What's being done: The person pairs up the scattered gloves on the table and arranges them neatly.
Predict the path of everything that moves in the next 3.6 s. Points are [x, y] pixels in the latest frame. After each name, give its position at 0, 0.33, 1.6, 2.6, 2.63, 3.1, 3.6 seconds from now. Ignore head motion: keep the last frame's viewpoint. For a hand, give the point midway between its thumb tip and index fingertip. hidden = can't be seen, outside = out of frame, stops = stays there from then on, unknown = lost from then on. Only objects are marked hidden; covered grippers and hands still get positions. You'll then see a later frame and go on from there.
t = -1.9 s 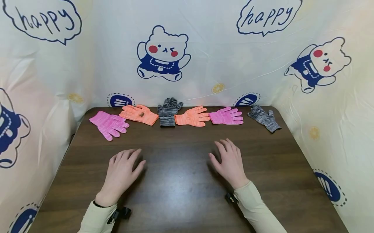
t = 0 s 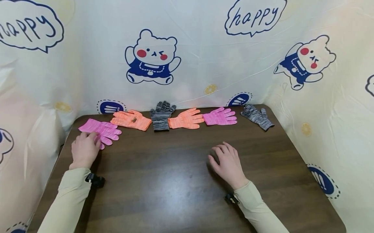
pink knit glove: [100, 131] [100, 131] [113, 146] [142, 159] [144, 159] [154, 165] [159, 170]
left hand: [92, 138] [95, 139] [109, 156] [136, 169] [136, 170] [147, 175] [150, 179]

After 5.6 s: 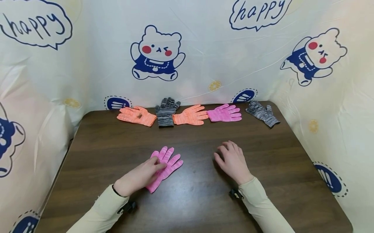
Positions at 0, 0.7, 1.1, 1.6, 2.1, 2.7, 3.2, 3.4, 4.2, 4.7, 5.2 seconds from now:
pink knit glove: [224, 114] [224, 114] [224, 114] [224, 114] [224, 114] [224, 114] [224, 114] [224, 113] [228, 118] [227, 125] [224, 132]
left hand: [159, 172] [159, 172] [159, 176] [162, 178] stops

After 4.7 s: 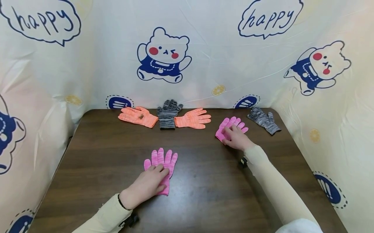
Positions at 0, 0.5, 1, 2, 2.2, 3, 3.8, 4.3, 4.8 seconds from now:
pink knit glove: [230, 130] [226, 137] [219, 144] [202, 161] [201, 163] [195, 169] [195, 168] stops
right hand: [217, 137] [213, 147] [208, 156] [194, 175] [192, 177] [188, 183] [190, 176] [188, 178] [187, 178]

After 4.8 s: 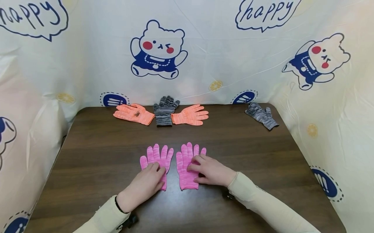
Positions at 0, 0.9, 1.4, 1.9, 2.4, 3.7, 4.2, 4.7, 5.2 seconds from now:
pink knit glove: [189, 167] [189, 167] [189, 168] [190, 167] [191, 169] [179, 161] [165, 162] [157, 165] [156, 167]
left hand: [158, 179] [179, 187] [181, 190] [180, 189] [180, 190] [161, 184] [148, 186] [141, 188] [141, 190]
right hand: [185, 176] [185, 149] [186, 151] [187, 148] [186, 149] [176, 139] [160, 139] [151, 142] [150, 144]

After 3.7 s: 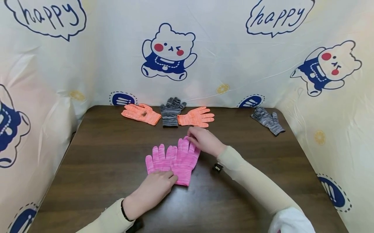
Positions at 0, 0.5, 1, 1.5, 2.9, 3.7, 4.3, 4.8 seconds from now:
pink knit glove: [185, 162] [171, 162] [163, 165] stops
left hand: [167, 184] [154, 185] [147, 187] [146, 188] [158, 177] stops
right hand: [182, 139] [167, 139] [157, 142] [157, 144] [159, 145] [150, 146] [152, 145] [145, 155]

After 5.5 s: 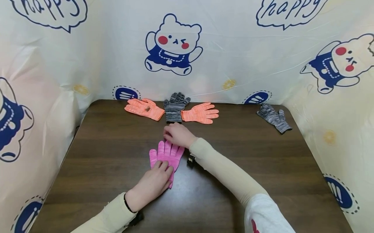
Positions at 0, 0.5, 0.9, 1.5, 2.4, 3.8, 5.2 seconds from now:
right hand: [159, 137] [170, 144] [171, 142] [177, 147] [172, 142] [164, 139] [156, 142]

